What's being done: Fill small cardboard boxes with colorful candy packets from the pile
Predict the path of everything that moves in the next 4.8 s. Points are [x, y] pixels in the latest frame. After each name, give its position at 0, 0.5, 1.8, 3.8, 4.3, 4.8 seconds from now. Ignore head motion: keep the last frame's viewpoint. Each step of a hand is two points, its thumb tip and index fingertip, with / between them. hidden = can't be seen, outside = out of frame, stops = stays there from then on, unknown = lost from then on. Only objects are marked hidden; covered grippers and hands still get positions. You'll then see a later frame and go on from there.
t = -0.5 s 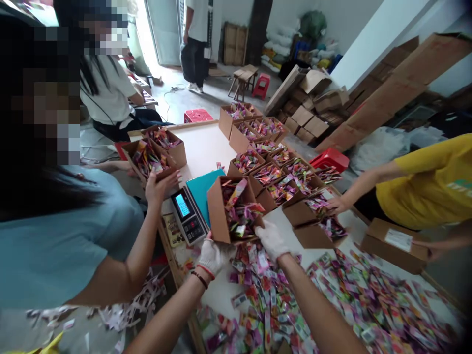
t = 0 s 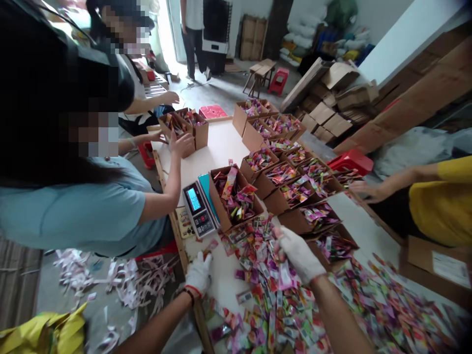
small cardboard box of candy: [310, 218] [310, 218] [305, 231] [267, 248] [249, 204] [239, 194]
right hand: [273, 230]/[272, 239] [281, 299]/[277, 290] [303, 234]/[302, 235] unknown

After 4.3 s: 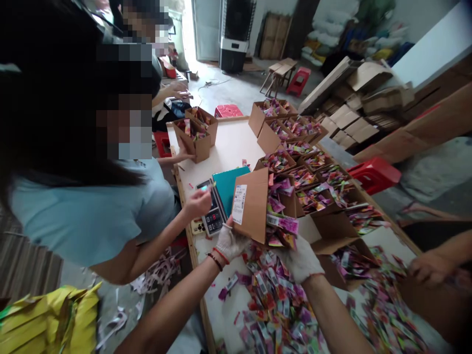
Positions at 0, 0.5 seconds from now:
small cardboard box of candy: [263, 207] [254, 197]
left hand: [235, 220]/[243, 216] [233, 240]/[238, 243]
right hand: [271, 244]/[271, 239] [283, 231]/[278, 229]

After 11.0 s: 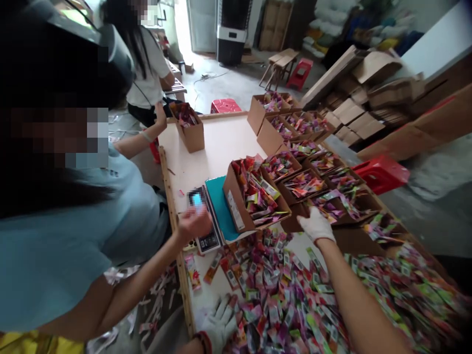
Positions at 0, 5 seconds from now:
small cardboard box of candy: [330, 209] [262, 225]
left hand: [222, 246]/[227, 247] [229, 261]/[229, 260]
right hand: [301, 214]/[306, 208] [288, 245]/[279, 236]

